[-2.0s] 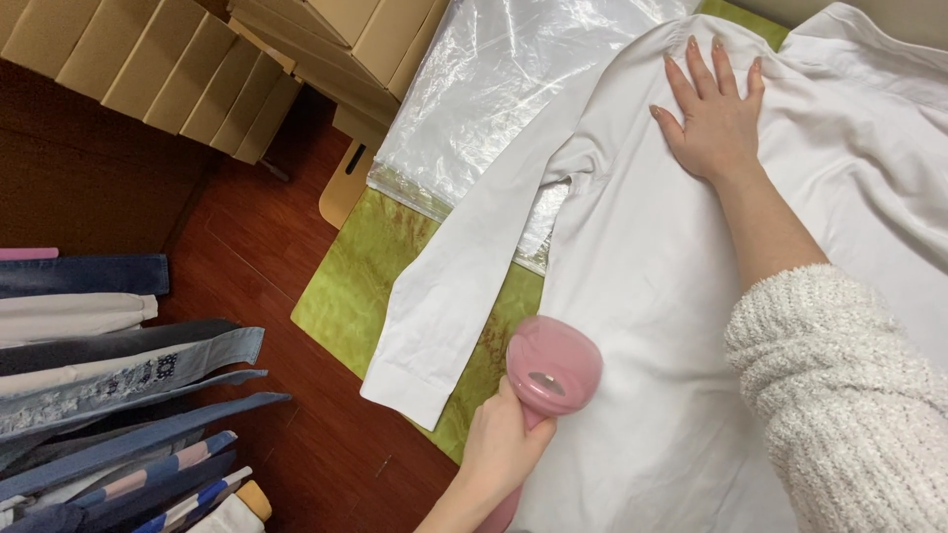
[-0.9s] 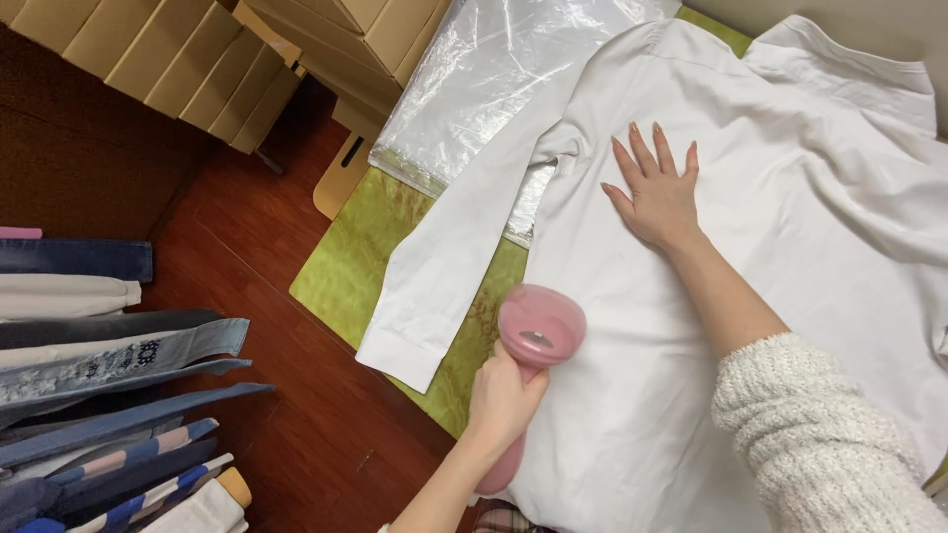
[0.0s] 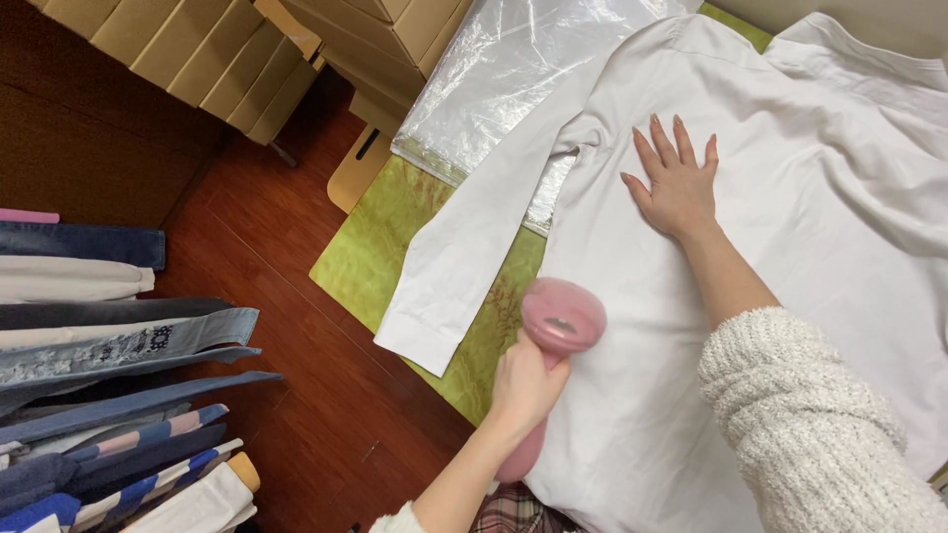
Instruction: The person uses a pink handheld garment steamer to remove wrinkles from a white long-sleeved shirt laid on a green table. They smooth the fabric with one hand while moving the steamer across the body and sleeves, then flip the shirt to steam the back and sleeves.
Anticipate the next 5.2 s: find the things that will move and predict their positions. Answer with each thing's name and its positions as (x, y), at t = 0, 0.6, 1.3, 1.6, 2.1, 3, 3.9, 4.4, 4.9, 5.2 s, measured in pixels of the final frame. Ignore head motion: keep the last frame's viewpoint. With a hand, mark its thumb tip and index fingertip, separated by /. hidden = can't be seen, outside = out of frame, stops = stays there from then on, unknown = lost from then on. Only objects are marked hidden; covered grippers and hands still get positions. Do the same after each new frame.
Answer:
pink handheld garment steamer: (554, 342) (589, 312) (552, 374) (577, 319) (546, 382) (552, 383) (553, 394) (504, 485) (563, 391) (548, 428)
white long-sleeved shirt: (741, 244) (739, 239) (734, 248) (733, 259) (732, 277) (729, 295) (711, 282) (735, 287) (745, 307) (751, 310)
left hand: (565, 361)/(539, 350) (601, 323)/(573, 312) (560, 384)/(539, 369) (595, 328)/(563, 313) (561, 395)/(533, 378) (567, 394)/(540, 374) (566, 409)/(551, 393) (516, 506)/(490, 479) (579, 406)/(549, 383) (567, 440)/(538, 415)
right hand: (622, 172)/(635, 136) (625, 173)/(635, 130) (623, 173)/(634, 132) (609, 208)/(623, 170) (611, 239)/(617, 203) (588, 268)/(599, 228) (586, 269)/(598, 224) (584, 259)/(597, 220) (583, 285)/(584, 247) (585, 286)/(584, 249)

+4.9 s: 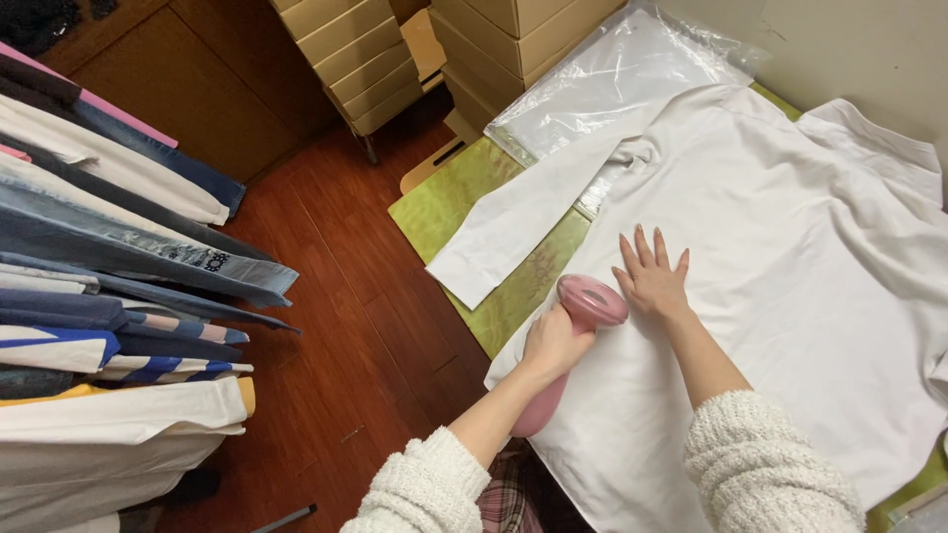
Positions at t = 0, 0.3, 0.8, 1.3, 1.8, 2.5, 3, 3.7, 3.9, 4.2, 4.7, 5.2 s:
pink handheld garment steamer: (581, 326) (563, 343) (523, 378) (577, 328) (518, 390) (571, 323) (510, 380) (561, 350) (541, 364) (507, 396) (541, 356) (569, 408)
white long-sleeved shirt: (748, 281) (751, 285) (748, 283) (749, 285) (744, 285) (743, 304) (735, 298) (741, 307) (743, 309) (752, 304) (726, 333) (726, 333)
left hand: (593, 338)/(570, 320) (578, 351)/(555, 337) (530, 387)/(516, 386) (591, 339)/(566, 325) (520, 399)/(504, 387) (578, 333)/(559, 319) (511, 399)/(495, 382) (569, 363)/(549, 346) (552, 376)/(530, 362) (514, 409)/(494, 396) (552, 369)/(543, 348) (550, 456)/(564, 415)
right hand: (613, 266)/(621, 239) (615, 266)/(621, 239) (614, 265)/(620, 236) (613, 264)/(619, 237) (613, 261)/(620, 235) (615, 291)/(625, 264) (616, 291)/(626, 264) (617, 291)/(628, 264) (618, 290)/(628, 264) (616, 288)/(628, 258) (592, 376)/(574, 384) (550, 385)/(578, 389)

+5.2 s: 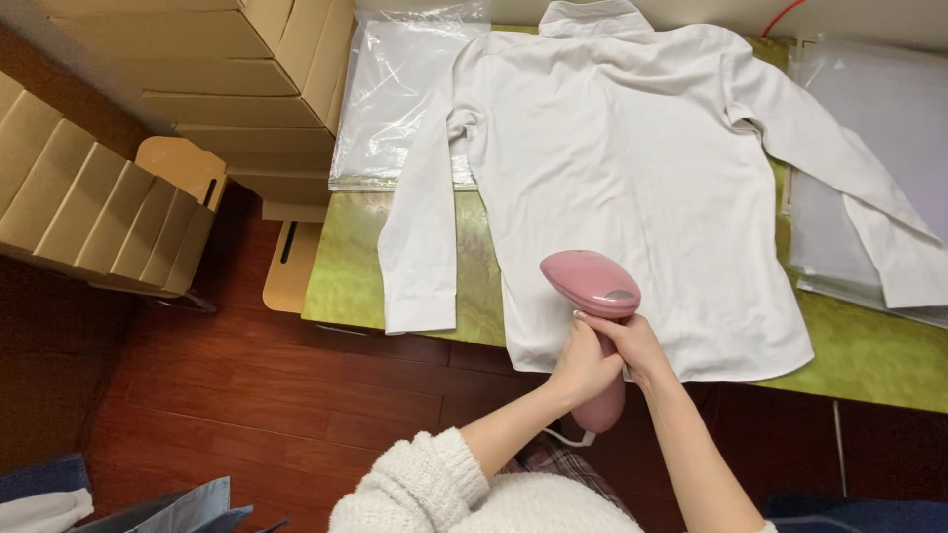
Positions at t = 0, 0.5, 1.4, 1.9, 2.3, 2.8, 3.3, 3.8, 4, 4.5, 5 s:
pink handheld garment steamer: (595, 314) (620, 294) (600, 183) (598, 267) (606, 238) (600, 247) (593, 244) (571, 348) (583, 305) (568, 309) (564, 294)
white long-sleeved shirt: (622, 192) (622, 192) (626, 159) (611, 170) (609, 167) (612, 165) (615, 162) (614, 168) stops
left hand: (620, 353)/(597, 322) (556, 245)/(558, 238) (581, 140)/(595, 119) (577, 133)/(594, 111) (578, 129)/(594, 106) (579, 115)/(593, 92) (617, 198)/(637, 175) (619, 196)/(639, 175) (619, 197)/(639, 175) (618, 195)/(637, 175) (605, 191)/(616, 157)
right hand: (571, 311)/(583, 300) (598, 307)/(604, 304) (581, 185)/(590, 197) (577, 275)/(582, 287) (586, 244)/(588, 257) (581, 258)/(584, 268) (577, 250)/(583, 263) (548, 351)/(555, 372) (560, 302)/(565, 320) (546, 308)/(553, 326) (543, 300)/(544, 309)

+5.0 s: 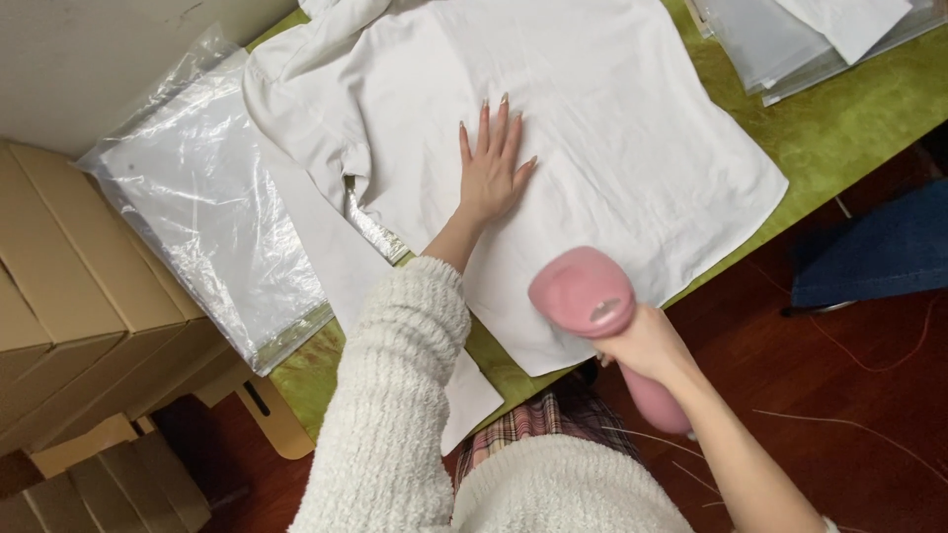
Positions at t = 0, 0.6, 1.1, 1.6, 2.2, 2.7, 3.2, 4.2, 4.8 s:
pink handheld garment steamer: (598, 315) (543, 331) (576, 349) (560, 343) (569, 323) (621, 375) (602, 314) (635, 296) (714, 344)
white long-sleeved shirt: (526, 126) (526, 146) (526, 142) (523, 148) (528, 140) (531, 138) (535, 147) (541, 142) (537, 149)
left hand: (536, 158)/(519, 114) (478, 203)/(464, 163) (479, 204)/(465, 164) (480, 206)/(467, 165) (481, 205)/(468, 165) (481, 204)/(468, 163) (551, 229)/(539, 186) (560, 242)/(556, 202) (564, 241)/(558, 200)
right hand: (585, 339)/(593, 345) (527, 356)/(546, 358) (568, 382)/(582, 377) (548, 374)/(563, 372) (561, 349)/(569, 346) (619, 410)/(632, 409) (593, 345)/(604, 341) (628, 323)/(635, 323) (710, 366)/(712, 378)

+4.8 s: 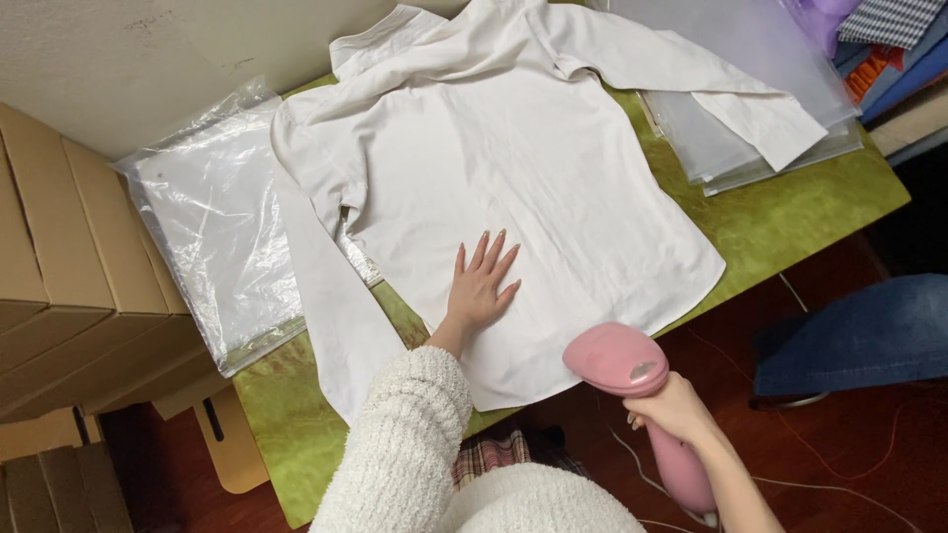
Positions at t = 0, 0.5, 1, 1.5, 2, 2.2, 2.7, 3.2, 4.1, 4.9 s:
pink handheld garment steamer: (637, 386) (613, 355) (647, 342) (678, 331) (699, 339) (691, 341) (688, 338) (692, 320) (708, 259) (726, 206)
white long-sleeved shirt: (504, 200) (491, 192) (484, 194) (500, 195) (463, 255) (441, 265) (428, 260) (423, 247) (410, 263) (398, 243)
left hand: (518, 282)/(518, 245) (516, 280)/(514, 243) (467, 283)/(430, 272) (451, 335)/(444, 344) (361, 415)/(355, 418) (316, 432)/(317, 433) (374, 419)/(332, 453) (330, 444)/(333, 446) (385, 236)/(368, 226) (474, 112)/(473, 115)
right hand: (632, 407)/(632, 418) (599, 371)/(596, 365) (629, 357)/(631, 351) (660, 349)/(668, 339) (682, 355)/(687, 352) (672, 357)/(678, 349) (668, 353)/(679, 345) (677, 336)/(684, 327) (688, 277)/(693, 268) (706, 228)/(713, 225)

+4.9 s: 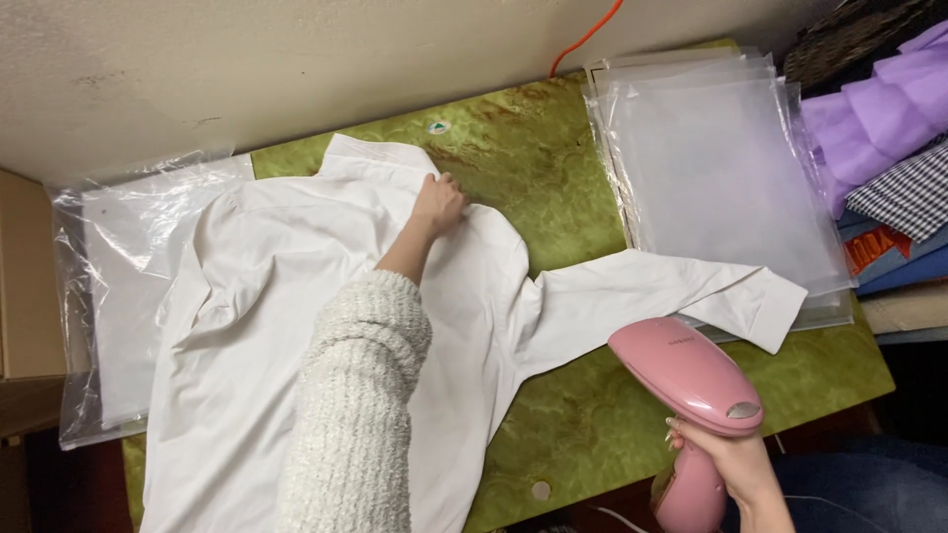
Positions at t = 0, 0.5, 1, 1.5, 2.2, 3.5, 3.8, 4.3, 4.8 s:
pink handheld garment steamer: (695, 406) (681, 392) (647, 371) (549, 355) (540, 359) (562, 380) (572, 394) (599, 402) (612, 396)
white long-sleeved shirt: (348, 341) (343, 352) (331, 344) (329, 354) (328, 347) (346, 355) (344, 353) (341, 367) (341, 367)
left hand: (460, 208)/(460, 209) (377, 203)/(376, 198) (449, 255)/(429, 214) (587, 386)/(561, 347) (570, 389)/(572, 368) (590, 413)/(594, 401) (596, 427)/(599, 427) (616, 440)/(605, 430) (465, 334)/(464, 324)
right hand: (669, 424)/(677, 423) (659, 412)/(665, 408) (619, 385)/(633, 380) (549, 407)/(553, 371) (704, 325)/(728, 288) (792, 423)/(790, 405) (761, 482)/(767, 466) (585, 425)/(595, 383) (588, 423)/(590, 399)

